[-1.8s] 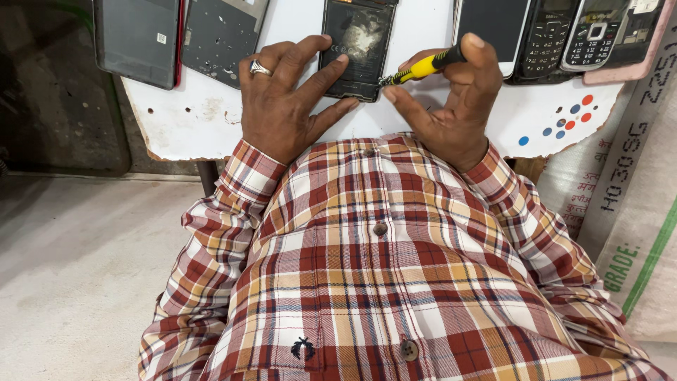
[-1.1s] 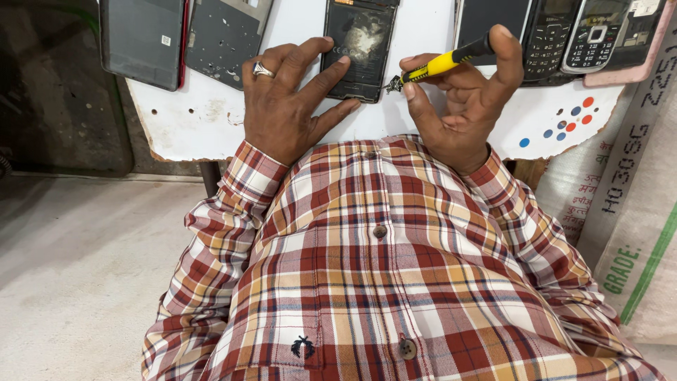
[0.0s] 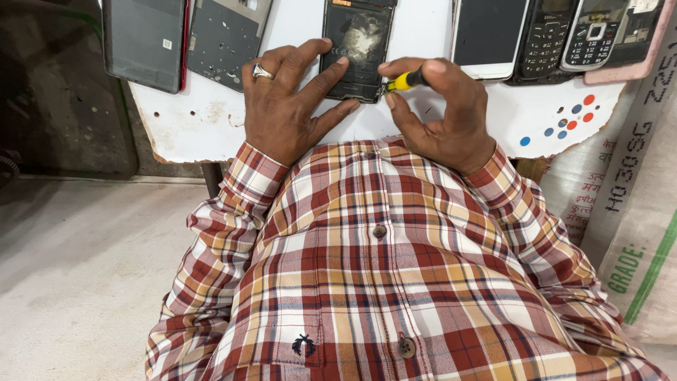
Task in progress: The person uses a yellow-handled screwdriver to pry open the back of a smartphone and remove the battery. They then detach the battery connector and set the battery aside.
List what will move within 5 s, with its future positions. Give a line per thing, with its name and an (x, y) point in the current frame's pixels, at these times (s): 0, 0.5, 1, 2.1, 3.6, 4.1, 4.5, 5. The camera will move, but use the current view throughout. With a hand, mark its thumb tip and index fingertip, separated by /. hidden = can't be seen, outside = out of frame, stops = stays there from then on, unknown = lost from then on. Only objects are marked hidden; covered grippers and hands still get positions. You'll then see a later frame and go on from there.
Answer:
yellow and black screwdriver: (405, 80) (418, 73) (416, 74) (426, 69) (439, 65) (432, 66) (467, 49) (466, 53)
left hand: (354, 108)/(340, 66) (354, 108)/(341, 67) (354, 108)/(342, 66) (353, 107)/(340, 67) (354, 109)/(341, 67) (354, 109)/(340, 68) (361, 118)/(345, 75) (386, 115)/(372, 107)
right hand: (389, 99)/(426, 66) (401, 91)/(450, 53) (396, 94)/(445, 55) (396, 84)/(470, 43) (414, 80)/(492, 32) (408, 83)/(483, 34) (432, 79)/(540, 14) (429, 82)/(535, 16)

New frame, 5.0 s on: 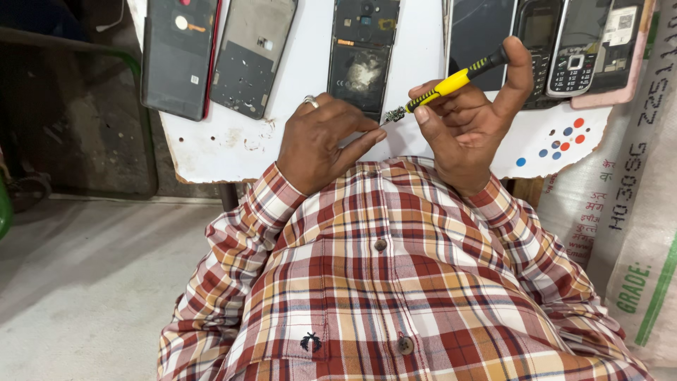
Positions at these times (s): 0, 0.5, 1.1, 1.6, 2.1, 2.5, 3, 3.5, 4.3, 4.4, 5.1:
yellow and black screwdriver: (451, 84) (437, 95) (456, 94) (437, 97) (446, 101) (448, 102) (447, 104) (436, 99) (387, 110) (383, 111) (366, 122)
left hand: (383, 138)/(371, 131) (400, 152)/(361, 130) (371, 135)/(347, 125) (355, 134)/(342, 116) (349, 128)/(335, 99) (327, 142)/(311, 110) (328, 151)/(324, 127) (330, 151)/(337, 129) stops
right hand: (421, 109)/(506, 54) (415, 121)/(486, 63) (427, 118)/(502, 66) (419, 118)/(480, 76) (422, 114)/(494, 74) (424, 123)/(498, 86) (425, 123)/(493, 93) (415, 119)/(478, 80) (379, 122)/(411, 92) (376, 123)/(406, 98) (357, 130)/(376, 106)

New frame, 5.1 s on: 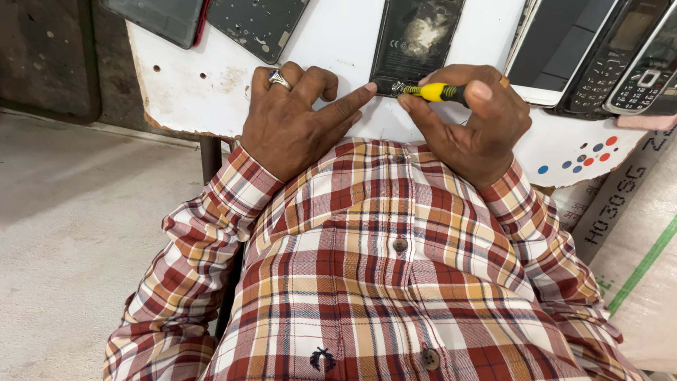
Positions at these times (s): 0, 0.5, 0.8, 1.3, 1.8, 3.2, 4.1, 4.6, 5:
yellow and black screwdriver: (433, 92) (433, 94) (438, 91) (431, 94) (470, 81) (456, 84) (420, 104) (432, 99) (439, 93)
right hand: (404, 98)/(476, 76) (412, 100)/(472, 81) (405, 95)/(476, 80) (397, 98)/(467, 79) (433, 87)/(527, 67) (433, 94)/(510, 71) (392, 112)/(448, 105) (406, 103)/(462, 93) (408, 94)/(482, 82)

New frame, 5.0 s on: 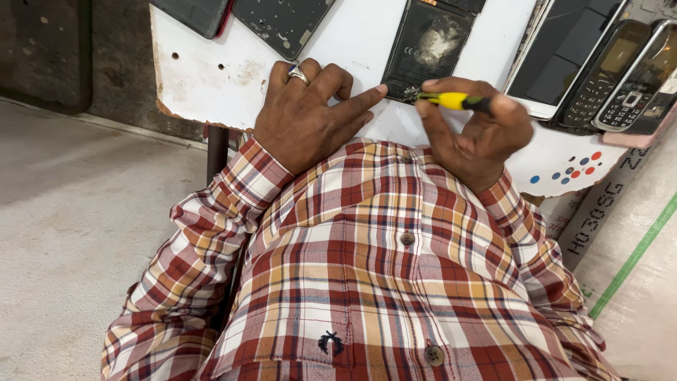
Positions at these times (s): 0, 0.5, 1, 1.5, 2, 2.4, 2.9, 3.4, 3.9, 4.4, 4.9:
yellow and black screwdriver: (453, 101) (461, 96) (455, 95) (428, 240) (417, 259) (420, 255) (481, 148) (510, 100) (516, 104) (531, 97) (525, 93)
black smartphone with exposed battery: (435, 32) (435, 32) (435, 32) (435, 32) (435, 32) (443, 203) (436, 103) (435, 50) (435, 33) (436, 43) (440, 52)
left hand: (367, 120)/(382, 88) (366, 118)/(381, 89) (366, 120)/(380, 91) (381, 262)/(389, 244) (394, 270)/(396, 245) (399, 265)/(397, 244) (414, 171)/(410, 145) (418, 119)/(416, 83) (419, 98)/(421, 55) (418, 95)/(419, 46) (411, 89)/(418, 44)
right hand: (420, 101)/(499, 90) (430, 96)/(513, 88) (423, 102)/(498, 90) (417, 248)/(443, 231) (409, 271)/(430, 252) (411, 266)/(435, 246) (455, 158)/(521, 141) (474, 107)/(565, 90) (484, 106)/(579, 96) (493, 102)/(595, 92) (482, 101)/(591, 95)

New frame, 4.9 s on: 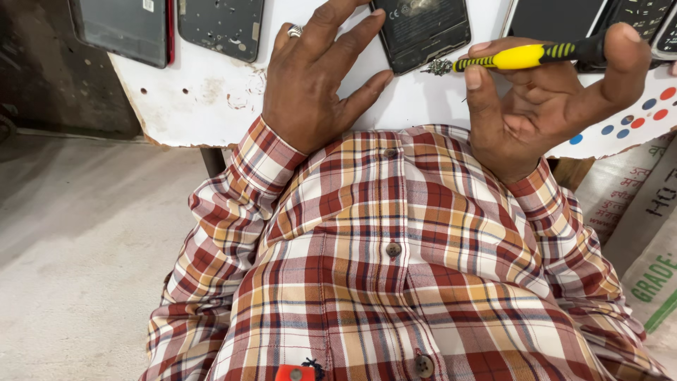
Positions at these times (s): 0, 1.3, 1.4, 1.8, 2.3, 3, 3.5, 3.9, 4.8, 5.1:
yellow and black screwdriver: (518, 57) (418, 85) (413, 91) (418, 81) (410, 86) (429, 74) (434, 68) (433, 64) (416, 68) (412, 85)
black smartphone with exposed battery: (420, 16) (406, 20) (407, 19) (404, 18) (393, 19) outside outside outside outside outside
right hand: (469, 73)/(610, 47) (390, 84)/(442, 74) (390, 92)/(434, 87) (387, 86)/(441, 74) (398, 87)/(428, 80) (401, 73)/(466, 48) (413, 80)/(471, 56) (407, 74)/(472, 38) (395, 90)/(445, 44) (393, 92)/(429, 71)

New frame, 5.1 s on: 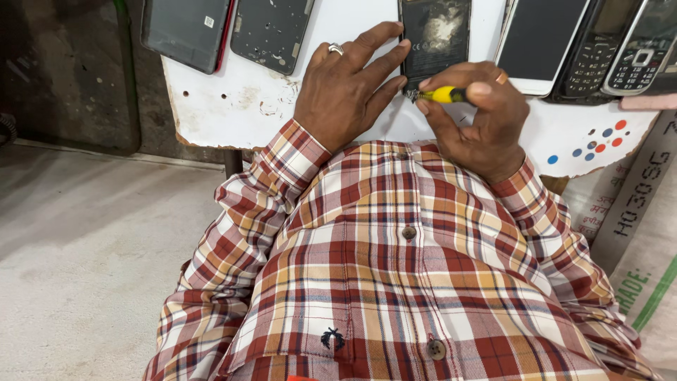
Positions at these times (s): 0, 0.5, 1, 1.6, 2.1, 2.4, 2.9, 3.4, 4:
yellow and black screwdriver: (443, 94) (434, 98) (440, 100) (439, 98) (448, 93) (443, 96) (450, 92) (448, 87) (454, 85)
right hand: (419, 103)/(466, 79) (411, 98)/(449, 79) (415, 101)/(466, 95) (413, 102)/(470, 89) (411, 107)/(486, 82) (419, 103)/(470, 86) (421, 101)/(483, 78) (418, 99)/(485, 71) (429, 96)/(494, 66)

